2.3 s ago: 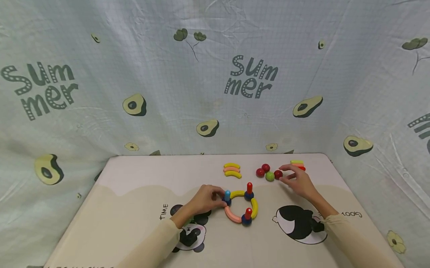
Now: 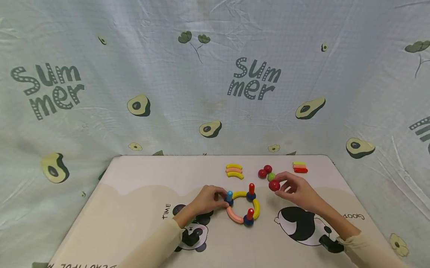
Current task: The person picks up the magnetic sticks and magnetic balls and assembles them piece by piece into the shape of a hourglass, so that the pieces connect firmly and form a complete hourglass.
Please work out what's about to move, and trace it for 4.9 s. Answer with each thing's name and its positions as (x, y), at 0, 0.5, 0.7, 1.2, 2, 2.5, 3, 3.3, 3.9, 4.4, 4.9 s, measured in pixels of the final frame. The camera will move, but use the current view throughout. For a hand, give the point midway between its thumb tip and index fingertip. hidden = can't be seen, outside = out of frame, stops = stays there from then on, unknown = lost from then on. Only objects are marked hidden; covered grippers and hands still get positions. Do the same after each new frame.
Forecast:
red magnetic ball: (274, 185) (260, 200) (257, 204) (254, 209) (252, 210) (252, 209) (250, 205) (248, 199) (245, 196) stops
right hand: (271, 187) (259, 202) (255, 205) (251, 209) (249, 211) (250, 209) (248, 205) (246, 200) (243, 196) (242, 196) (246, 195)

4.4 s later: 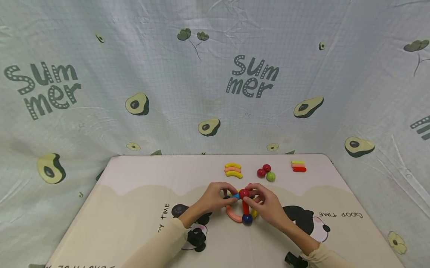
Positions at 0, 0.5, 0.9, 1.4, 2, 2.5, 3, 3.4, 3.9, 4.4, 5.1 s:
left hand: (235, 197) (235, 197) (235, 197) (241, 194) (242, 193) (238, 191) stops
right hand: (242, 194) (245, 193) (250, 188) (249, 188) (249, 189) (245, 192) (241, 194) (241, 194) (242, 195) (243, 196) (254, 192)

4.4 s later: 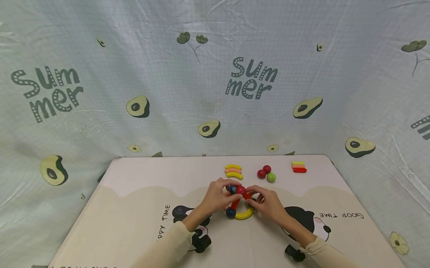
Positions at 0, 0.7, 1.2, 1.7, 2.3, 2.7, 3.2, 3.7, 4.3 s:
red magnetic stick: (300, 170) (300, 170) (300, 170) (300, 170) (299, 169) (299, 171) (299, 172) (295, 173) (277, 171)
right hand: (243, 197) (254, 192) (272, 180) (290, 169) (295, 170) (294, 170) (293, 172) (290, 173) (274, 171)

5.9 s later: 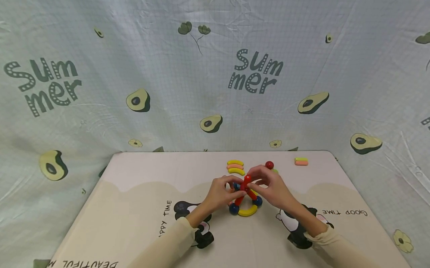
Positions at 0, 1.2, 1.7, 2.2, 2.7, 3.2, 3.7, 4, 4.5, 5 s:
pink straight magnetic stick: (302, 163) (302, 163) (302, 163) (302, 163) (299, 163) (298, 166) (296, 168) (295, 167) (292, 167) (285, 168)
right hand: (245, 180) (242, 177) (263, 166) (289, 163) (294, 164) (292, 165) (289, 166) (289, 166) (288, 166) (280, 168)

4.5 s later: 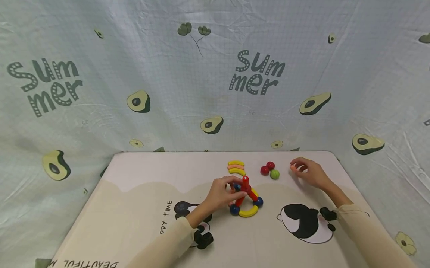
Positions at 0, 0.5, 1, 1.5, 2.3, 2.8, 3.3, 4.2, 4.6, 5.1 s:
pink straight magnetic stick: (294, 169) (286, 171) (274, 175) (261, 179) (256, 182) stops
right hand: (289, 168) (282, 170) (272, 174) (261, 178) (254, 182) (253, 181) (259, 179) (274, 172) stops

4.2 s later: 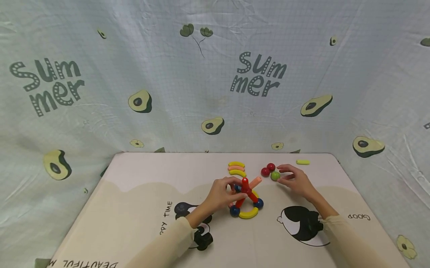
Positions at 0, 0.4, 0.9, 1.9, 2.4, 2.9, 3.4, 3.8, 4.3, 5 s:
green magnetic ball: (275, 176) (275, 176) (275, 177) (274, 174) (270, 173) (267, 173) stops
right hand: (275, 174) (273, 176) (273, 177) (270, 174) (268, 173) (264, 174) (262, 175) (259, 176) (252, 183) (249, 188)

